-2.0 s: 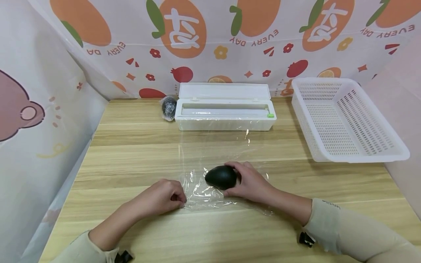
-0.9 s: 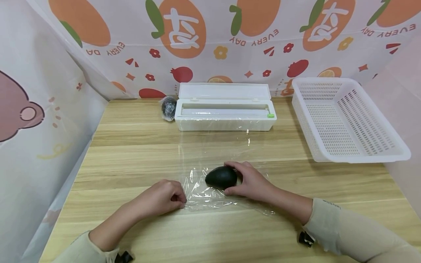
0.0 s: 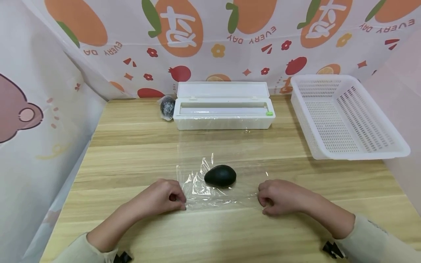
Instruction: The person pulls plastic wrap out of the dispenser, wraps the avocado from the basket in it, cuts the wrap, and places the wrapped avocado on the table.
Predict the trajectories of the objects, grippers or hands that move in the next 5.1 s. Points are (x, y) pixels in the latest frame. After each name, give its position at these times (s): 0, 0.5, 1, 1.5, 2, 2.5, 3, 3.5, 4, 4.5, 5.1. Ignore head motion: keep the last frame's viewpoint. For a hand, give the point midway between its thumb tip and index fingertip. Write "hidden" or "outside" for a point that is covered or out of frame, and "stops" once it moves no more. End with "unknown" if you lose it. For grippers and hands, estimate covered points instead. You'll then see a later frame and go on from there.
dark green avocado: (220, 175) (220, 175) (220, 175) (220, 175) (220, 175) (220, 174) (220, 172) (222, 170) (220, 168) stops
clear plastic wrap sheet: (221, 169) (222, 165) (222, 162) (221, 160) (221, 159) (221, 159) (220, 157) (222, 156) (221, 155) stops
left hand: (172, 208) (171, 199) (169, 190) (169, 182) (170, 180) (167, 174) (201, 169) (209, 168) (208, 165) (204, 158) (207, 167)
right hand: (257, 211) (259, 201) (259, 184) (250, 168) (222, 167) (211, 170) (209, 168) (213, 160) stops

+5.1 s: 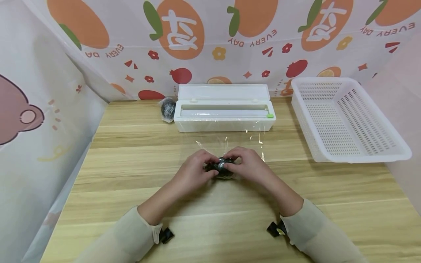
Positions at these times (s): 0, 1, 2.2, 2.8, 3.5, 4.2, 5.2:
dark green avocado: (220, 167) (221, 165) (222, 161) (221, 160) (220, 156) (220, 154) (220, 150)
clear plastic wrap sheet: (221, 155) (221, 154) (222, 153) (221, 151) (221, 148) stops
left hand: (207, 169) (208, 164) (212, 161) (212, 157) (209, 154) (208, 153) (208, 150)
right hand: (212, 163) (210, 154) (216, 147) (213, 154) (214, 153) (214, 148) (214, 147)

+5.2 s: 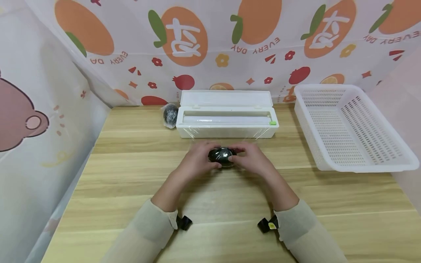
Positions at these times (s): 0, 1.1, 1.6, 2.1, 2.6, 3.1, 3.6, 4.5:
dark green avocado: (222, 156) (222, 152) (221, 150) (222, 147) (222, 145) (221, 144) stops
clear plastic wrap sheet: (223, 151) (222, 148) (222, 147) (222, 145) (222, 144) stops
left hand: (210, 157) (209, 152) (206, 148) (210, 148) (209, 144) stops
right hand: (217, 153) (214, 152) (215, 147) (215, 142) (213, 146) (213, 143) (213, 143) (218, 138)

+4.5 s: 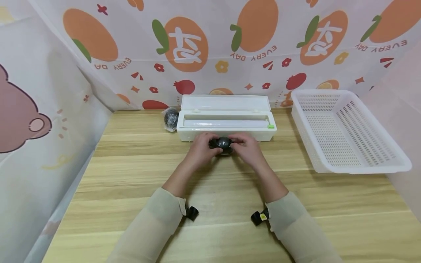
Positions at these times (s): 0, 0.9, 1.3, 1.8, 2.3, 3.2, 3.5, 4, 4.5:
left hand: (210, 144) (194, 146) (197, 147) (207, 142) (214, 143) stops
right hand: (218, 141) (212, 144) (212, 143) (214, 143) (224, 142) (235, 135) (251, 126) stops

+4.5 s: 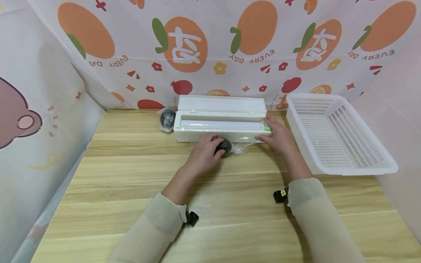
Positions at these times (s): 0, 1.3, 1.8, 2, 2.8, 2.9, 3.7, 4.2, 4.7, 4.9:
clear plastic wrap sheet: (224, 147) (235, 150) stops
left hand: (213, 146) (250, 128) (257, 128) (258, 128) (257, 130) (256, 130) (254, 130) (256, 132) (253, 130) (250, 130)

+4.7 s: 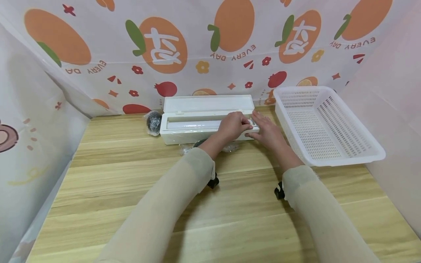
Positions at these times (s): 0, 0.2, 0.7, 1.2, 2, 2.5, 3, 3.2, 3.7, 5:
left hand: (240, 128) (237, 128) (233, 127) (229, 128) (212, 129) (207, 129) (203, 129) (198, 129) (181, 130) (158, 131)

